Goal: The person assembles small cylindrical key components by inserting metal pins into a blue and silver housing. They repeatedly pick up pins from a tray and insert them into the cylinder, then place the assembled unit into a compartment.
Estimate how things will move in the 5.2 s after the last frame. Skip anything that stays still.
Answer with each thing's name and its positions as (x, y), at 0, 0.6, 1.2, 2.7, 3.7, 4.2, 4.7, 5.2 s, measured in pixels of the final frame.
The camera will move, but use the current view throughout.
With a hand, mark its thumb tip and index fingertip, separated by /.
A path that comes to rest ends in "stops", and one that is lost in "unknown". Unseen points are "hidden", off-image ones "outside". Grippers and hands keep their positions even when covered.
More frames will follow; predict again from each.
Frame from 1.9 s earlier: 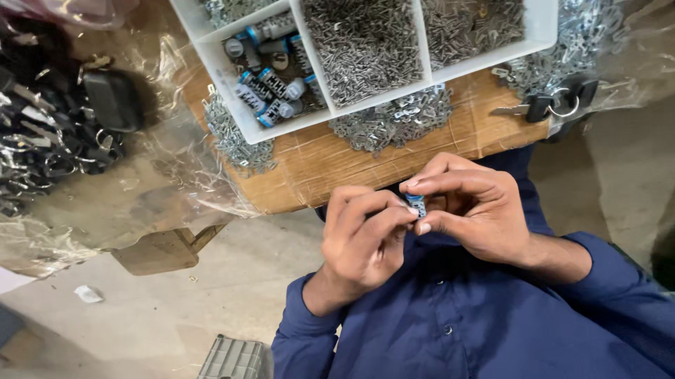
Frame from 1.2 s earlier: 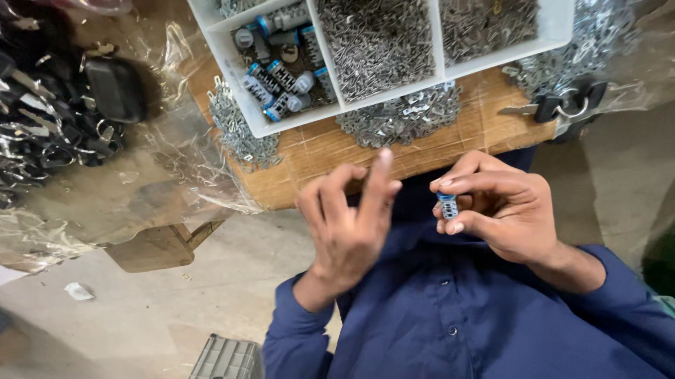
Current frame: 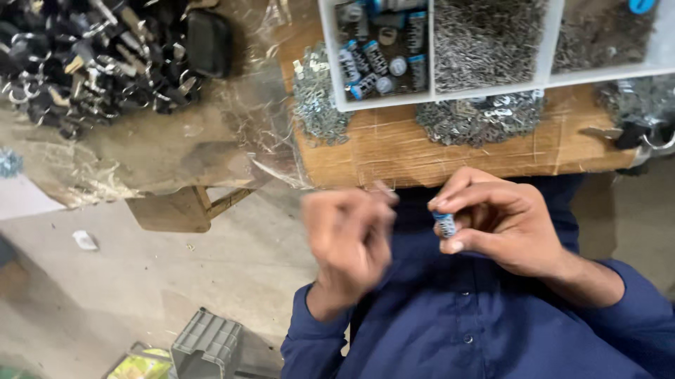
blue-capped silver lock cylinder: (445, 223) (458, 225) (462, 204) (478, 211) (482, 209) (453, 218) (505, 274) hidden
black-headed keys on a ring: (643, 135) (643, 135) (643, 135) (643, 135) (480, 246) (412, 250) (471, 299) hidden
left hand: (393, 193)/(380, 168) (380, 184)/(338, 147) (385, 198)/(381, 200) (477, 212)/(478, 208) (475, 227)/(469, 213) (427, 247)/(408, 237) (477, 292)/(482, 302) unknown
right hand: (451, 243)/(445, 211) (461, 246)/(459, 217) (462, 224)/(463, 190) (479, 227)/(485, 192) (497, 212)/(486, 197) (464, 221)/(462, 211) (510, 258)/(513, 248) (518, 102)/(517, 52)

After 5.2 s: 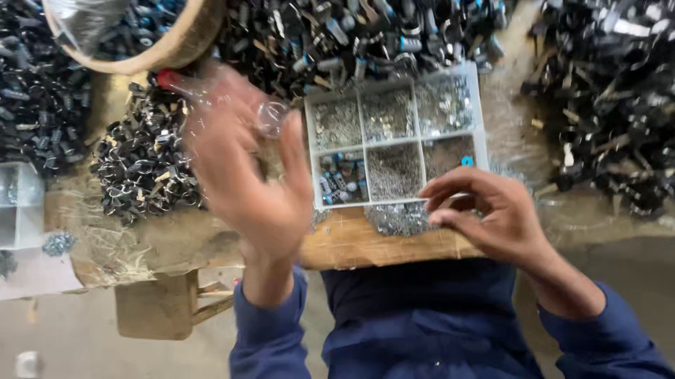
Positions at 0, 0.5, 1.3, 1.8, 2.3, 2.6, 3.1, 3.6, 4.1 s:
blue-capped silver lock cylinder: hidden (395, 172) (429, 146) (422, 161) (410, 171) (423, 155) (413, 166) (421, 164) (425, 161)
left hand: (325, 130)/(293, 110) (375, 192)/(374, 186) (410, 168)/(409, 159) (408, 170)/(401, 161) (406, 174)/(398, 165) (410, 170)/(402, 164) (401, 170)/(389, 168) (404, 173)/(396, 170) (408, 176)/(402, 163)
right hand: (435, 215)/(430, 191) (406, 164)/(392, 153) (430, 161)/(432, 133) (423, 174)/(429, 156) (419, 181)/(418, 164) (425, 166)/(426, 144) (416, 175)/(419, 158) (419, 175)/(430, 156) (426, 174)/(427, 154)

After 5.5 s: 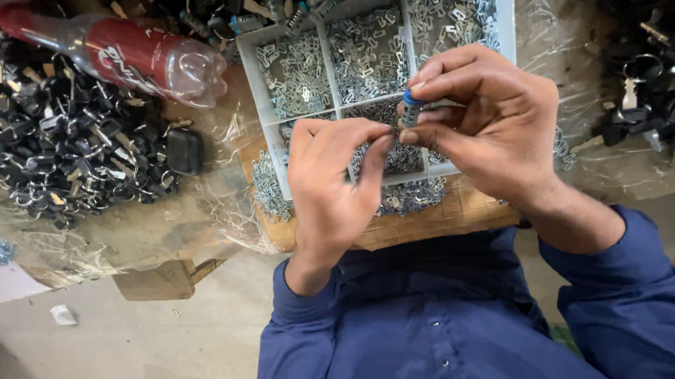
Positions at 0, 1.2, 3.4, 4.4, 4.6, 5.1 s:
blue-capped silver lock cylinder: (411, 108) (396, 133) (533, 253) (616, 233) (621, 268) (605, 271)
left hand: (391, 133)/(385, 128) (393, 148)/(382, 143) unknown
right hand: (410, 124)/(419, 96) (401, 144)/(412, 133) (529, 271)/(550, 243) (596, 246)/(630, 229) (596, 280)/(638, 261) (585, 284)/(620, 268)

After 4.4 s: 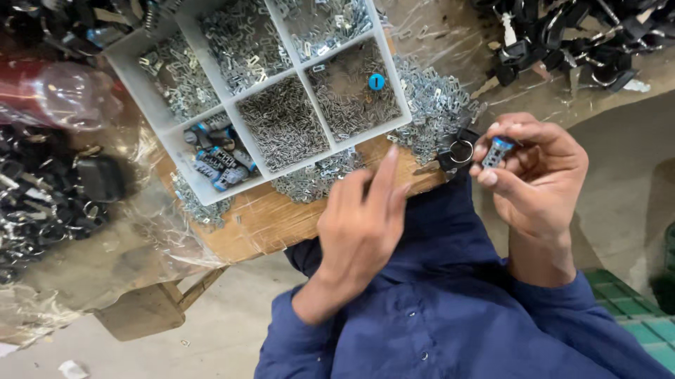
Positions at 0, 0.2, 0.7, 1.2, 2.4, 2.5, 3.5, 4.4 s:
blue-capped silver lock cylinder: (497, 153) (508, 186) (504, 191) (467, 211) (372, 245) (374, 248) (346, 249) (364, 250)
left hand: (399, 185)/(390, 156) (396, 194)/(388, 165) (425, 208)/(439, 181) (374, 219)/(383, 206) (322, 236)/(309, 219) (317, 237)/(303, 215) (327, 261)/(323, 256) (330, 250)/(322, 238)
right hand: (484, 170)/(506, 145) (492, 204)/(520, 175) (492, 208)/(514, 184) (458, 228)/(474, 201) (374, 261)/(365, 233) (376, 263)/(368, 234) (353, 264)/(344, 240) (369, 267)/(358, 242)

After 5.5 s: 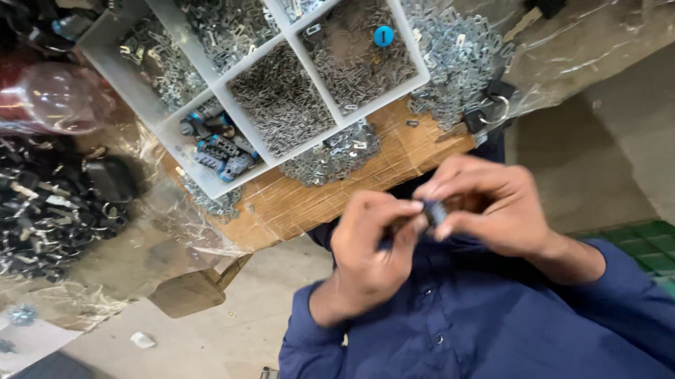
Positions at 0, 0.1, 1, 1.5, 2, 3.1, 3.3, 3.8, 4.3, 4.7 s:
blue-capped silver lock cylinder: (435, 213) (461, 198) (380, 270) (397, 222) (383, 223) (372, 229) (384, 228) (374, 213) (390, 223) (589, 139)
left hand: (419, 209)/(409, 189) (415, 180)/(406, 156) (371, 263)/(364, 245) (342, 220)/(344, 207) (304, 236)/(292, 238) (316, 243)/(286, 229) (285, 235)/(260, 223) (304, 232)/(297, 233) (376, 248)/(385, 238) (466, 158)/(464, 130)
right hand: (441, 235)/(433, 205) (455, 217)/(453, 184) (387, 261)/(371, 242) (404, 238)/(395, 211) (389, 238)/(376, 209) (381, 246)/(364, 223) (388, 240)/(373, 216) (380, 231)/(369, 204) (398, 235)/(386, 214) (587, 151)/(577, 129)

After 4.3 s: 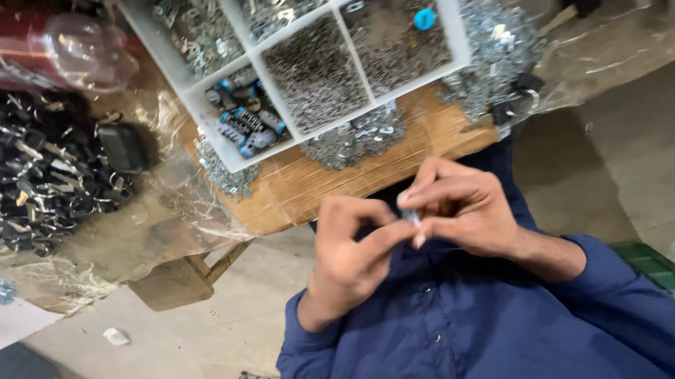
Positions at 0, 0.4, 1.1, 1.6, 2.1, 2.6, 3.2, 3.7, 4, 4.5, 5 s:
blue-capped silver lock cylinder: (411, 217) (618, 145) (367, 219) (380, 278) hidden hidden hidden hidden hidden hidden hidden
black-headed keys on a ring: (517, 101) (517, 105) (329, 239) (360, 338) hidden hidden hidden hidden hidden hidden hidden
blue-capped silver lock cylinder: hidden hidden hidden hidden hidden (299, 6) (297, 43) (291, 58) (295, 46) (298, 52) (312, 69)
left hand: (397, 240)/(411, 227) (502, 151)/(506, 122) (337, 231)/(318, 231) (382, 321)/(393, 322) (202, 121)/(189, 105) (284, 90)/(265, 81) (271, 58)/(266, 58) (281, 63)/(263, 56) (284, 65)/(267, 52) (268, 79)/(253, 74) (286, 85)/(267, 78)
right hand: (418, 230)/(408, 208) (617, 156)/(606, 135) (380, 217)/(368, 207) (417, 290)/(403, 259) (295, 66)/(280, 42) (312, 0)/outside (305, 67)/(295, 18) (301, 78)/(293, 41) (305, 64)/(295, 19) (307, 69)/(294, 24) (313, 86)/(309, 46)

